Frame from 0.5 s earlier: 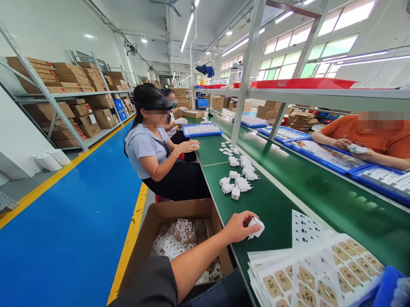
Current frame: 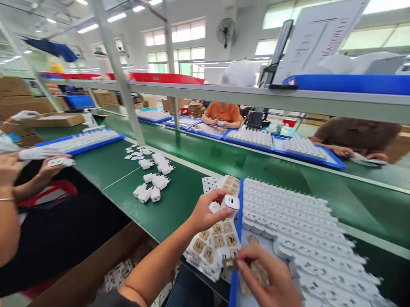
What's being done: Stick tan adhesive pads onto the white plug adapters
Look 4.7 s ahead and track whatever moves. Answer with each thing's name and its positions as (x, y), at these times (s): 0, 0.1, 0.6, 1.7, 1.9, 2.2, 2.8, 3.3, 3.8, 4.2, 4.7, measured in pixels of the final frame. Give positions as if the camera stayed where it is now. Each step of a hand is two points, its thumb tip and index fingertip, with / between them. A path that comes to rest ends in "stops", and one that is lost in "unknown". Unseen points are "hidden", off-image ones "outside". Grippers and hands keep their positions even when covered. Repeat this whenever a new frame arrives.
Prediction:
white plug adapter: (231, 203) (251, 202) (270, 193) (274, 196) (274, 195) (274, 195) (274, 194) (276, 197) (276, 197) (282, 198) (278, 199)
tan adhesive pad: (230, 263) (249, 242) (298, 209) (286, 200) (286, 200) (286, 199) (284, 199) (283, 199) (279, 200) (282, 200) (280, 204)
left hand: (232, 211)/(231, 195) (257, 214)/(255, 194) (276, 208)/(275, 183) (280, 210)/(285, 188) (279, 210)/(286, 187) (280, 210)/(285, 187) (281, 209)/(285, 187) (282, 209)/(288, 190) (281, 207)/(287, 190) (280, 206)/(282, 191) (288, 210)/(289, 197)
right hand: (245, 254)/(243, 257) (259, 242)/(256, 244) (315, 207)/(314, 204) (298, 197)/(299, 196) (298, 198)/(299, 197) (299, 198)/(300, 197) (297, 198)/(297, 196) (291, 199)/(295, 196) (292, 196)/(299, 190) (278, 197)/(282, 187) (289, 197)/(288, 194)

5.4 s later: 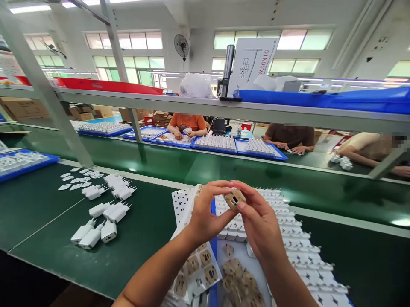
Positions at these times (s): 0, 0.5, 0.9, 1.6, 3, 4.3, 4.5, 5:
white plug adapter: (233, 198) (237, 203) (233, 198) (151, 207) hidden hidden hidden hidden
handful of white plug adapters: hidden hidden hidden hidden (101, 235) (185, 256) (184, 263) (185, 262)
left hand: (240, 208)/(234, 193) (241, 211)/(240, 198) (235, 207)/(234, 191) (154, 213)/(152, 201) (118, 238)/(115, 229) (169, 279)/(163, 238) (179, 278)/(181, 249) (176, 259)/(182, 250)
right hand: (237, 201)/(236, 187) (245, 197)/(238, 192) (242, 209)/(235, 207) (240, 288)/(235, 276) (232, 298)/(224, 290) (190, 271)/(195, 255) (189, 280)/(194, 262) (184, 277)/(190, 258)

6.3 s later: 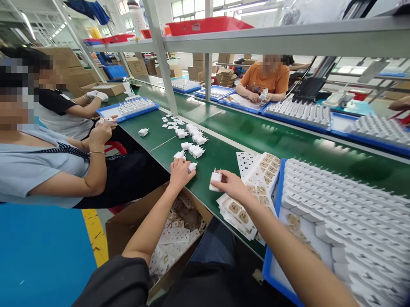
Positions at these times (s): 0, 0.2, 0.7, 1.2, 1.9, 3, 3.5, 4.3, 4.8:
handful of white plug adapters: (216, 180) (203, 171) (189, 167) (180, 162) (168, 152) stops
small bunch of white plug adapters: (195, 151) (195, 151) (195, 151) (195, 151) (192, 147) (187, 147) (180, 143) stops
left hand: (193, 169)/(192, 164) (189, 167)/(188, 161) (183, 154)/(183, 152) (174, 148)/(176, 149) (185, 147)/(187, 143) (182, 140)/(182, 136) (180, 136)/(180, 133) (162, 132)/(169, 136) (154, 130)/(163, 135)
right hand: (211, 182)/(213, 176) (198, 171)/(201, 171) (188, 175)/(193, 161) unknown

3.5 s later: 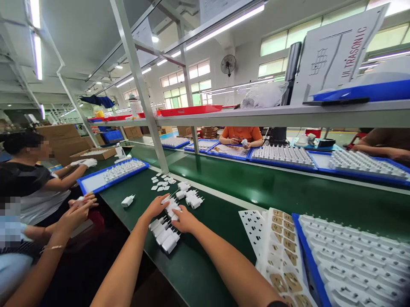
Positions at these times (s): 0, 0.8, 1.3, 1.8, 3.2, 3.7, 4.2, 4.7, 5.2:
sheet of tan adhesive pads: (283, 281) (283, 281) (283, 281) (283, 281) (283, 281) (283, 281) (283, 281) outside outside
left hand: (172, 198)/(172, 194) (151, 197)/(159, 200) (141, 198)/(151, 199) (137, 202)/(148, 201) unknown
right hand: (174, 221)/(174, 209) (162, 236)/(155, 227) (188, 200)/(188, 192) (180, 197)/(182, 191) (246, 182)/(241, 172) (368, 265)/(340, 241) outside outside outside

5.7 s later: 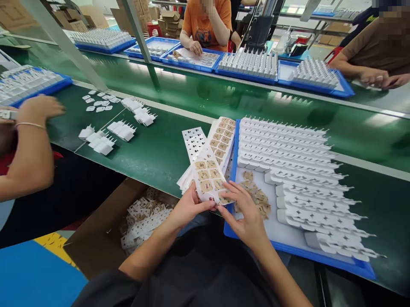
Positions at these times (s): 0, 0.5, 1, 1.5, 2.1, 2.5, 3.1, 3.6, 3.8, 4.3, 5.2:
sheet of tan adhesive pads: (209, 179) (214, 177) (216, 170) stops
tan adhesive pad: (222, 195) (239, 194) (242, 207) (258, 223) (261, 216) (261, 216) (264, 234) (260, 225) (259, 229) (251, 210) (247, 207)
white plug adapter: hidden hidden (244, 163) (244, 163) (244, 163) (250, 160) (254, 208) (251, 206) (250, 208) (247, 205) (248, 205)
left hand: (217, 202)/(211, 182) (220, 199)/(211, 181) (231, 205)/(229, 199) (262, 219)/(250, 219) (246, 164)/(253, 151) (244, 167)/(249, 161) (252, 212)/(247, 190) (250, 215)/(253, 192) (248, 214)/(251, 197) (245, 212)/(252, 198) (242, 210)/(251, 197)
right hand: (221, 206)/(221, 197) (245, 194)/(242, 196) (254, 208)/(252, 207) (267, 224)/(265, 222) (269, 221)/(267, 217) (272, 223)/(267, 216) (269, 226)/(267, 226) (266, 219)/(263, 217) (264, 221)/(261, 219) (259, 207)/(256, 204) (255, 205)/(254, 201)

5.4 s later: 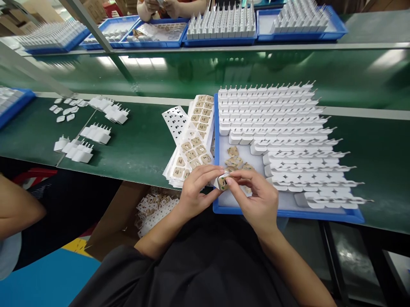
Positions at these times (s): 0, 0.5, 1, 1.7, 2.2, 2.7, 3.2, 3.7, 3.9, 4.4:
white plug adapter: (221, 181) (219, 180) (227, 182) (223, 183) (207, 174) (124, 139) (105, 137) stops
left hand: (222, 185)/(227, 172) (221, 186)/(222, 173) (225, 186)/(224, 180) (225, 187)/(219, 178) (213, 179)/(206, 166) (133, 144)/(125, 138) (125, 136)/(119, 134) (188, 155)/(184, 142) (195, 167)/(193, 151) (198, 170)/(192, 152)
right hand: (229, 179)/(229, 175) (228, 176)/(231, 171) (225, 181)/(222, 176) (229, 181)/(221, 171) (224, 194)/(218, 195) (233, 174)/(231, 164) (230, 172)/(227, 167) (201, 179)/(192, 166) (202, 176)/(194, 163) (210, 167)/(208, 170)

